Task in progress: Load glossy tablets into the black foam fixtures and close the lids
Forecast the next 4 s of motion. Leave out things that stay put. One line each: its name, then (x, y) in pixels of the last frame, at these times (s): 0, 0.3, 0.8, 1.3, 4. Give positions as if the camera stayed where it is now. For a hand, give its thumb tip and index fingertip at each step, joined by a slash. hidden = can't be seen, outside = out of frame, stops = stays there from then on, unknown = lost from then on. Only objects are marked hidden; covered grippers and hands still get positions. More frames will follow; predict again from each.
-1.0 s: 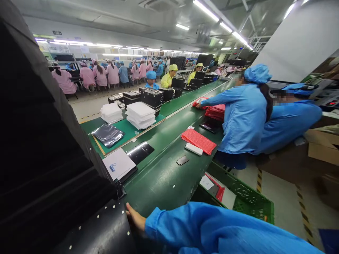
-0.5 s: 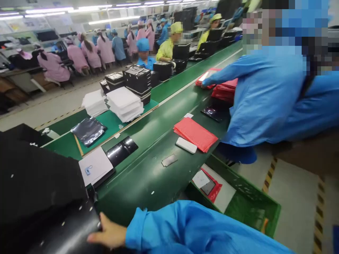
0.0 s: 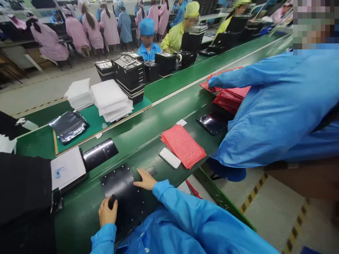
black foam fixture with lid: (123, 198) (122, 194) (119, 195) (105, 205) (101, 206)
flat metal pry tool: (150, 171) (143, 179) (134, 181) (141, 177) (141, 177)
left hand: (113, 198)/(112, 195) (137, 197)/(122, 190) (139, 196)/(121, 191) (80, 221)/(68, 224) outside
right hand: (134, 184)/(136, 169) (147, 183)/(143, 174) (142, 185)/(133, 182) (143, 203)/(133, 194) unknown

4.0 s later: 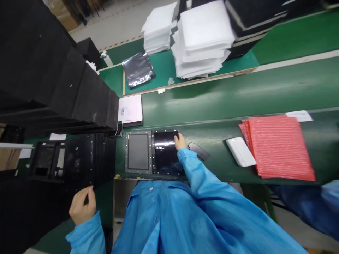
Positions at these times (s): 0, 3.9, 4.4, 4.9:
black foam fixture with lid: (154, 152) (149, 151) (158, 153) (165, 153)

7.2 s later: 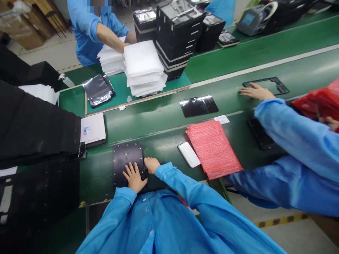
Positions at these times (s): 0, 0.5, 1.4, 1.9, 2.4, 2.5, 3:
glossy tablet with silver back: hidden (131, 161) (129, 162) (85, 196) (74, 195) (71, 194) (54, 179)
right hand: (150, 167)/(145, 161) (134, 178)/(135, 167) (132, 161)/(135, 161) (105, 207)/(104, 203) (118, 189)/(120, 187) (112, 192)/(115, 190) (64, 205)/(72, 198)

